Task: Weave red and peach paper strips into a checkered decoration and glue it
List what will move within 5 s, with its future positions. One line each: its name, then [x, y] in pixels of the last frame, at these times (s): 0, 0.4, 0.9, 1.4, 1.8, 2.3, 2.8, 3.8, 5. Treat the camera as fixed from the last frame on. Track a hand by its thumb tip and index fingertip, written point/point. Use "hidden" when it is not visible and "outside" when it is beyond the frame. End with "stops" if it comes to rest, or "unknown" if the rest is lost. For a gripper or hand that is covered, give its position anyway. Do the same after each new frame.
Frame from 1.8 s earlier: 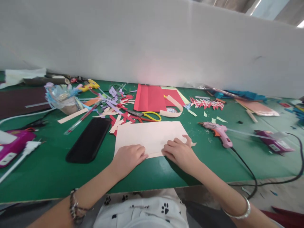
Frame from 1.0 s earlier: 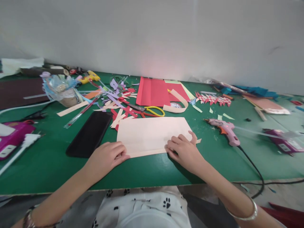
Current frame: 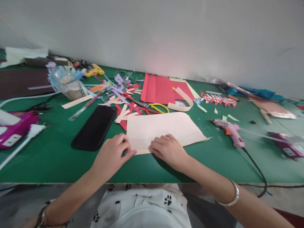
left hand: [136, 150]/[127, 155] [135, 150]/[127, 155] [137, 160]/[145, 155] [144, 184]/[149, 153] [143, 181]/[148, 153] [135, 179]/[139, 155] [146, 181]/[146, 153] [144, 181]/[144, 155] [136, 154]/[131, 160]

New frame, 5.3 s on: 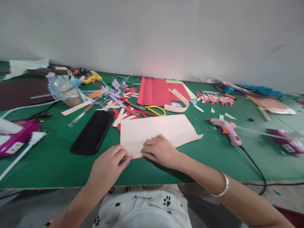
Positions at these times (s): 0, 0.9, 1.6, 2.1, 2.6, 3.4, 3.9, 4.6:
peach paper sheet: [157, 132] [157, 133] [158, 133] [159, 133] [158, 135] [152, 138] stops
left hand: [131, 155]/[125, 162] [127, 155]/[123, 158] [132, 183]/[136, 160] [123, 182]/[127, 163] [121, 178]/[127, 163] [156, 187]/[155, 159] [165, 184]/[160, 156] [164, 183]/[162, 154]
right hand: [142, 154]/[144, 156] [143, 153]/[145, 155] [143, 151]/[146, 156] [133, 160]/[146, 158] [154, 154]/[162, 153] [161, 153]/[163, 155] [177, 149]/[180, 152] [178, 148]/[183, 152]

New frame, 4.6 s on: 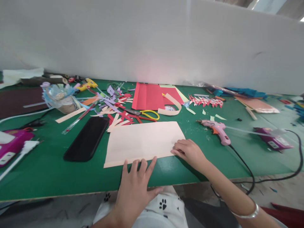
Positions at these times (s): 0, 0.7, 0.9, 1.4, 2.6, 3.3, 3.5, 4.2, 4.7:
peach paper sheet: [145, 142] [144, 142] [144, 142] [145, 142] [146, 143] [143, 139] [145, 137] [129, 136] [135, 141]
left hand: [159, 186]/[155, 157] [168, 187]/[162, 156] [168, 187]/[162, 155] [151, 187]/[145, 159] [114, 194]/[114, 167] [149, 154]/[151, 152] [153, 141]/[149, 148] [135, 132]/[132, 140] [152, 140]/[151, 141]
right hand: [171, 150]/[176, 154] [180, 149]/[184, 153] [180, 148]/[184, 153] [180, 149]/[184, 153] [188, 172]/[188, 151] [165, 144]/[163, 148] [162, 140]/[162, 146] [206, 124]/[203, 130] [161, 146]/[167, 149]

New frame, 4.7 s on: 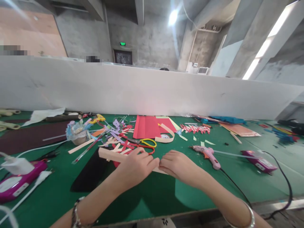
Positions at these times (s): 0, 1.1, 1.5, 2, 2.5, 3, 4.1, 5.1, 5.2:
peach paper sheet: [140, 164] [153, 154] [153, 155] [149, 174] [133, 167] [137, 169] [143, 158] [157, 172] [152, 173]
left hand: [152, 161]/[152, 163] [114, 130]/[115, 134] [139, 146]/[139, 144] [157, 155]/[147, 164] [134, 148]/[131, 155] [139, 148]/[135, 153] [133, 154]/[125, 158] [133, 154]/[122, 164] [128, 153]/[116, 161]
right hand: [159, 167]/[164, 171] [175, 153]/[176, 159] [175, 155]/[177, 161] [161, 154]/[163, 162] [184, 139]/[183, 144] [154, 146]/[154, 147] [162, 150]/[164, 156] [160, 151]/[159, 157] [168, 149]/[168, 155]

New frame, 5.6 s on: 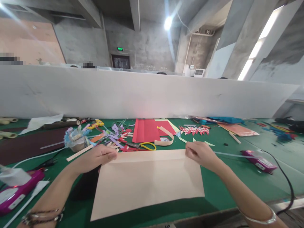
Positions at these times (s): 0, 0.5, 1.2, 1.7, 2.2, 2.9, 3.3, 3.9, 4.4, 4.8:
peach paper sheet: [150, 181] [141, 144] [149, 163] [142, 170] [138, 172] [145, 172] [150, 172] [149, 173] [150, 174] [147, 174]
left hand: [119, 154]/[104, 161] [108, 149]/[102, 162] [145, 142]/[143, 134] [138, 128]/[137, 132] [143, 130]/[140, 136] [145, 127]/[144, 133] [148, 124]/[146, 131] stops
right hand: [189, 150]/[190, 156] [191, 149]/[190, 152] [154, 147]/[151, 149] [152, 150]/[153, 159] [145, 138]/[149, 137] [148, 128]/[150, 132] [149, 126]/[153, 131] stops

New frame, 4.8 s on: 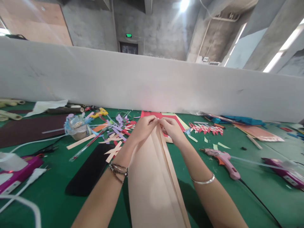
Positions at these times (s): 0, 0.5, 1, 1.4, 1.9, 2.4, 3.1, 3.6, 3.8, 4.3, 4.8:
peach paper sheet: [153, 177] [151, 176] [153, 176] [151, 174] [152, 174] [150, 175] [151, 173] [151, 171] [149, 170] [151, 172] [150, 166]
left hand: [159, 119]/[156, 127] [157, 115]/[153, 124] [158, 116]/[153, 124] [154, 114]/[152, 122] [153, 115]/[151, 123] [151, 113]/[149, 121] [149, 113]/[147, 120] [143, 109]/[142, 116] [143, 109]/[140, 117] [144, 110]/[140, 118] [137, 107]/[135, 115]
right hand: [159, 121]/[165, 126] [160, 117]/[165, 125] [159, 120]/[164, 129] [157, 119]/[163, 131] [157, 124]/[163, 132] [156, 124]/[161, 135] [154, 127]/[162, 135] [154, 126]/[159, 137] [154, 123]/[157, 137] [155, 128]/[161, 136] [156, 128]/[160, 137]

